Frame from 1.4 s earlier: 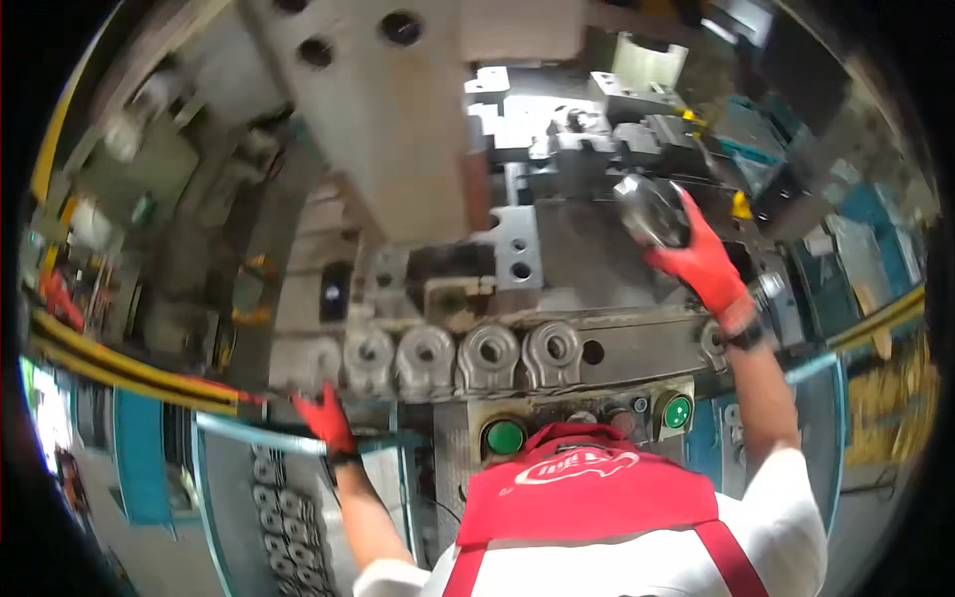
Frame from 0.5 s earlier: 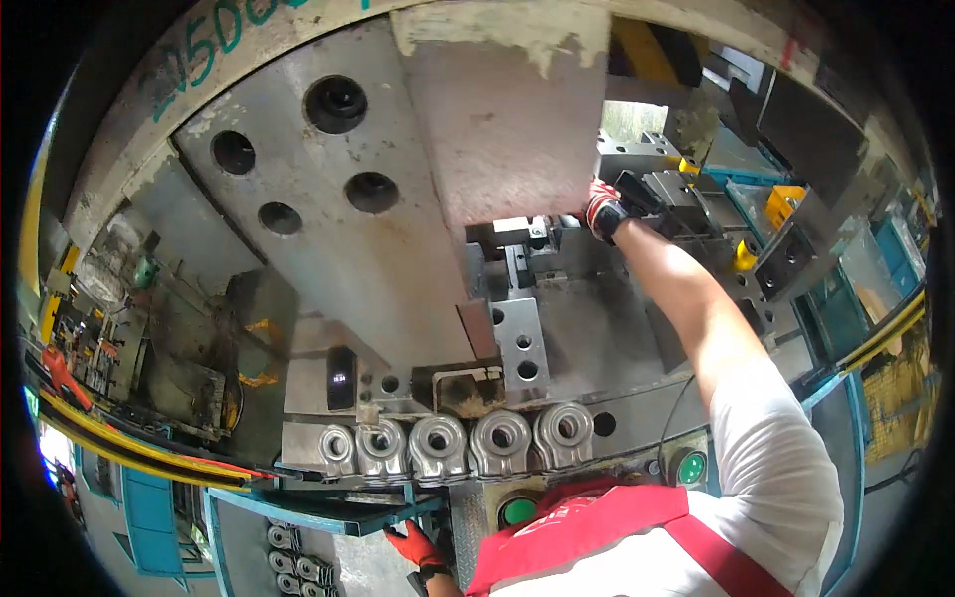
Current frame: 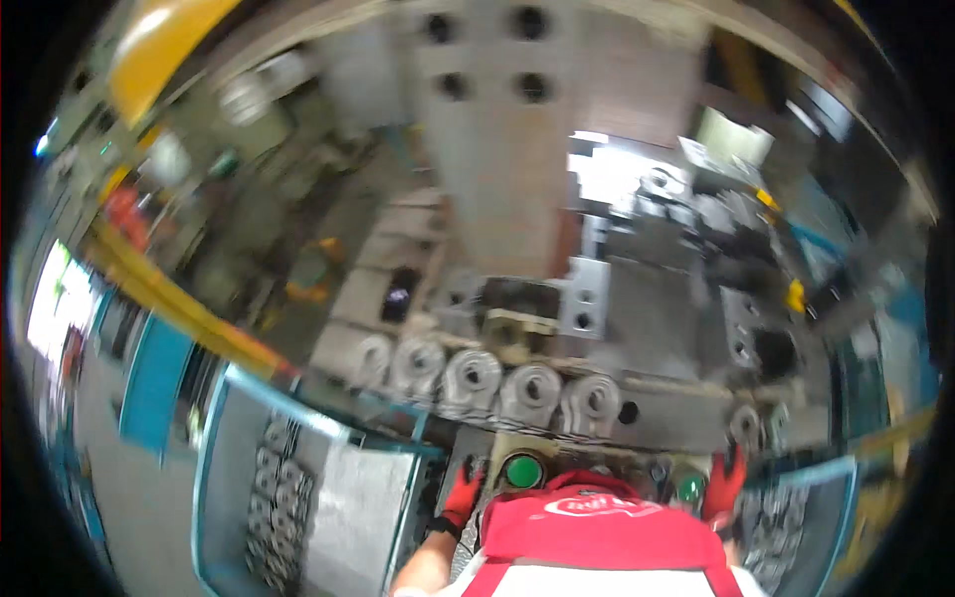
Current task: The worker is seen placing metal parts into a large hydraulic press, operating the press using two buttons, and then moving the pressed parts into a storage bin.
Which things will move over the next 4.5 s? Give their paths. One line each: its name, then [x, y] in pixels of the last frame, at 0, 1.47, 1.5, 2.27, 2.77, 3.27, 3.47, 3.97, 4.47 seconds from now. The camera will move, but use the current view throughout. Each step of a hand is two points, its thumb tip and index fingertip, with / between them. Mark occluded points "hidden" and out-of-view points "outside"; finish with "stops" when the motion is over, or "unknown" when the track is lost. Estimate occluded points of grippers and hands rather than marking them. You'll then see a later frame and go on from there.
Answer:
ring-shaped stamped metal part: [661, 182] hidden hidden [656, 183] [647, 156] [644, 376] [623, 408] [582, 450] [443, 414]
left hand: [481, 471]/[468, 459] [532, 467]/[499, 458] [530, 468]/[499, 459] [676, 210]/[635, 170] [653, 179]/[626, 141] [590, 410]/[623, 385] [569, 437]/[617, 410] [524, 474]/[570, 436] [458, 438]/[421, 409]
right hand: [713, 456]/[731, 438] [671, 455]/[688, 440] [674, 457]/[691, 443] [668, 495]/[698, 491] [692, 485]/[707, 480] [762, 433]/[789, 425] [761, 423]/[786, 414] [759, 422]/[786, 400] [795, 425]/[798, 418]

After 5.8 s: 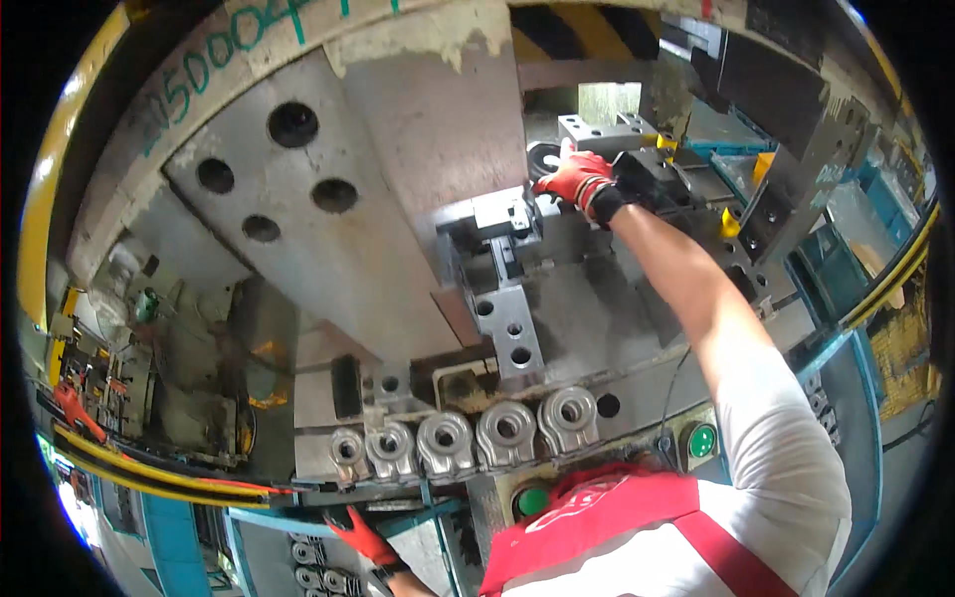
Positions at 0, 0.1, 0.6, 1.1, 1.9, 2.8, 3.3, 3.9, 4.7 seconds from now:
ring-shaped stamped metal part: [548, 161] hidden hidden hidden hidden hidden hidden [569, 182] [536, 172]
left hand: [349, 508]/[327, 508] [364, 519]/[344, 521] [396, 517]/[377, 519] [433, 548]/[417, 546] [515, 505]/[483, 496] [533, 459]/[513, 448] [517, 478]/[498, 467] [572, 215]/[555, 202] [548, 194]/[521, 176]
right hand: [542, 191]/[571, 148] [539, 187]/[562, 154] [535, 191]/[542, 180] [527, 191]/[554, 174] [689, 451]/[714, 433] [671, 445]/[696, 435] [670, 448]/[695, 436] [682, 456]/[701, 439] [719, 435]/[721, 438]

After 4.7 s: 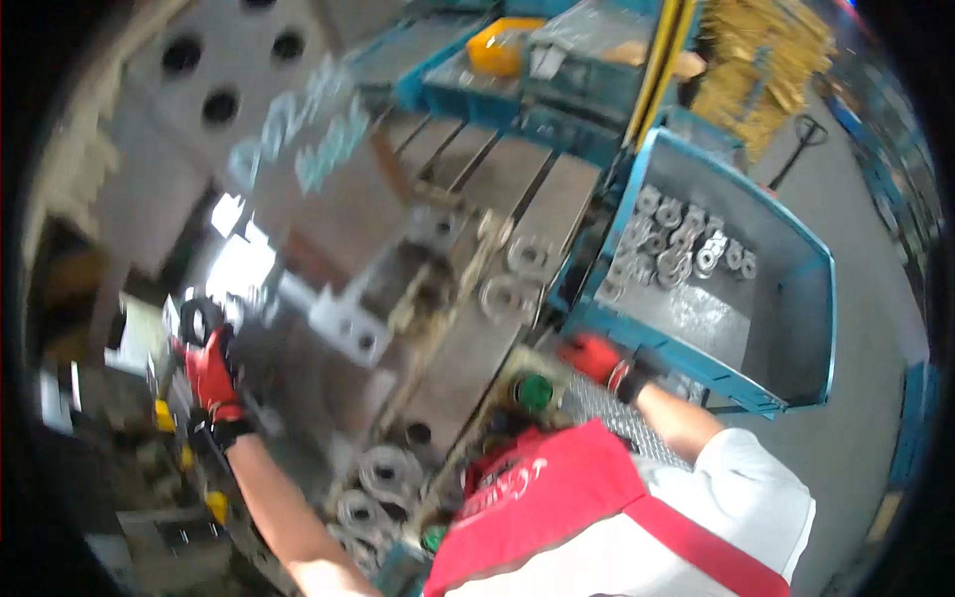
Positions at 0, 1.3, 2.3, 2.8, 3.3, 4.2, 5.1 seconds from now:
ring-shaped stamped metal part: [200, 319] outside [309, 596] stops
ring-shaped stamped metal part: [504, 298] [495, 302] [214, 321] [215, 312] [217, 305] [217, 305] hidden
left hand: [218, 330]/[199, 328] [334, 594]/outside outside outside outside [407, 474]/[396, 471] [409, 475]/[397, 471]
right hand: [560, 356]/[569, 351] [514, 314]/[502, 255] [227, 344]/[224, 273] [237, 310]/[245, 283] [245, 356]/[237, 307] [519, 398]/[544, 357] [521, 401]/[547, 358]

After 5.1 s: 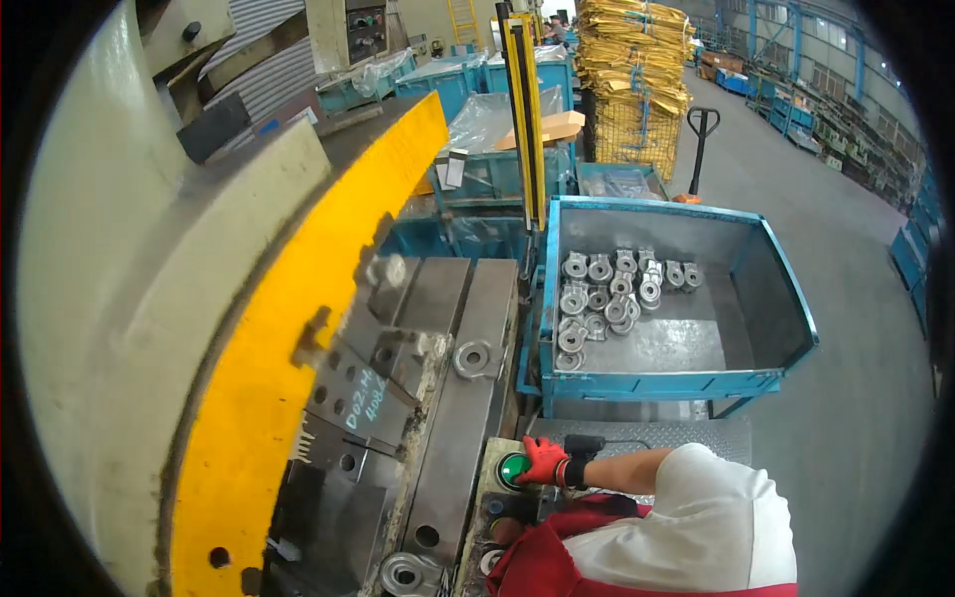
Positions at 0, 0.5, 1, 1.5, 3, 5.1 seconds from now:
ring-shaped stamped metal part: hidden hidden [216, 463] [201, 464] outside outside
ring-shaped stamped metal part: [475, 360] [475, 360] [475, 360] [475, 360] [456, 401] hidden
left hand: [438, 579]/[426, 579] outside [238, 466]/[204, 485] [208, 460]/[185, 469] outside outside
right hand: [516, 482]/[527, 437] [524, 479]/[532, 436] [545, 458]/[547, 437] [527, 413]/[532, 388] [484, 421]/[447, 389] [523, 437]/[519, 416]

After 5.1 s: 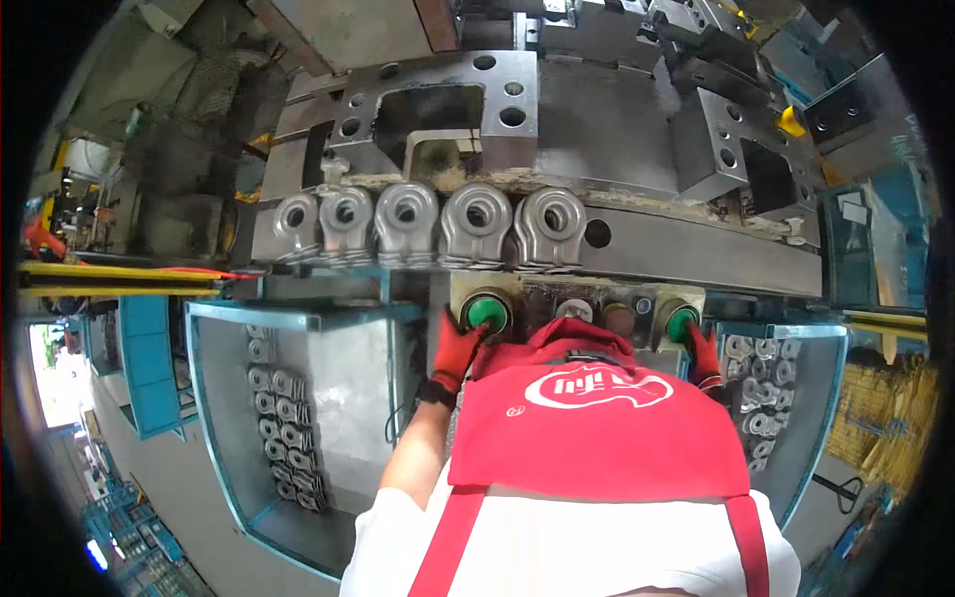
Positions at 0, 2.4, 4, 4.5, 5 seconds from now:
ring-shaped stamped metal part: hidden outside [496, 326] [441, 355] [494, 403]
left hand: [482, 325]/[458, 305] outside [464, 467]/[461, 453] [412, 477]/[420, 472] [395, 480]/[394, 475]
right hand: [694, 322]/[706, 313] [661, 325]/[681, 329] [475, 424]/[463, 402] [412, 428]/[405, 417] [493, 403]/[493, 384]

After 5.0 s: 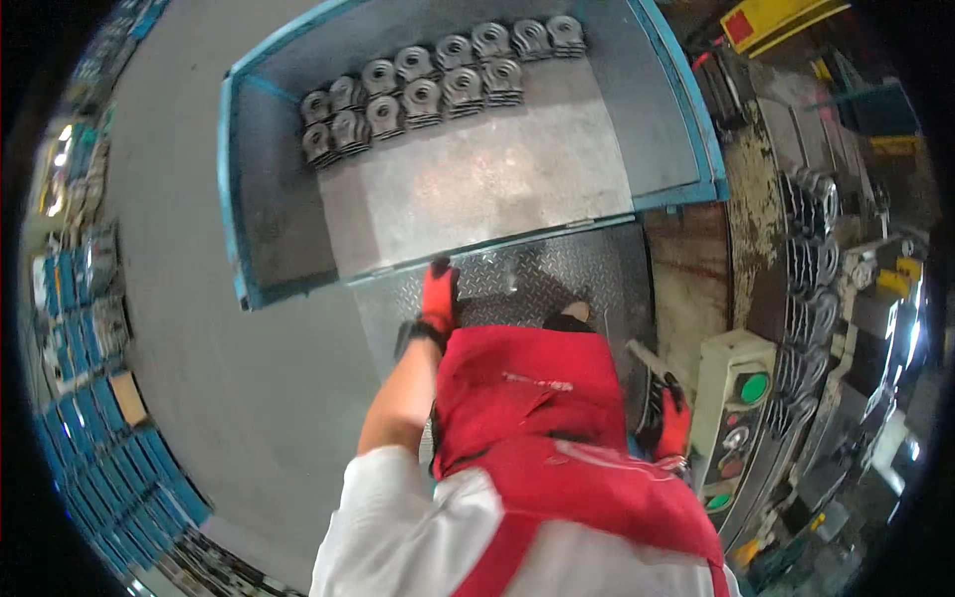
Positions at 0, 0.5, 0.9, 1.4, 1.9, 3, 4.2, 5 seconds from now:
ring-shaped stamped metal part: [546, 322] [496, 366] [467, 390] [467, 390] [467, 390] [474, 390] [459, 453] [448, 230]
left hand: [455, 269]/[452, 260] [375, 420]/[371, 416] [516, 491]/[520, 487] [529, 501]/[537, 488] [586, 506]/[591, 500] [592, 532]/[596, 532] [440, 484]/[443, 473] [441, 284]/[438, 287]
right hand: [664, 390]/[668, 376] [572, 380]/[574, 369] [583, 340]/[582, 328] [440, 353]/[439, 348] [444, 399]/[442, 385] [488, 396]/[466, 380] [470, 472]/[469, 441] [595, 316]/[594, 303]

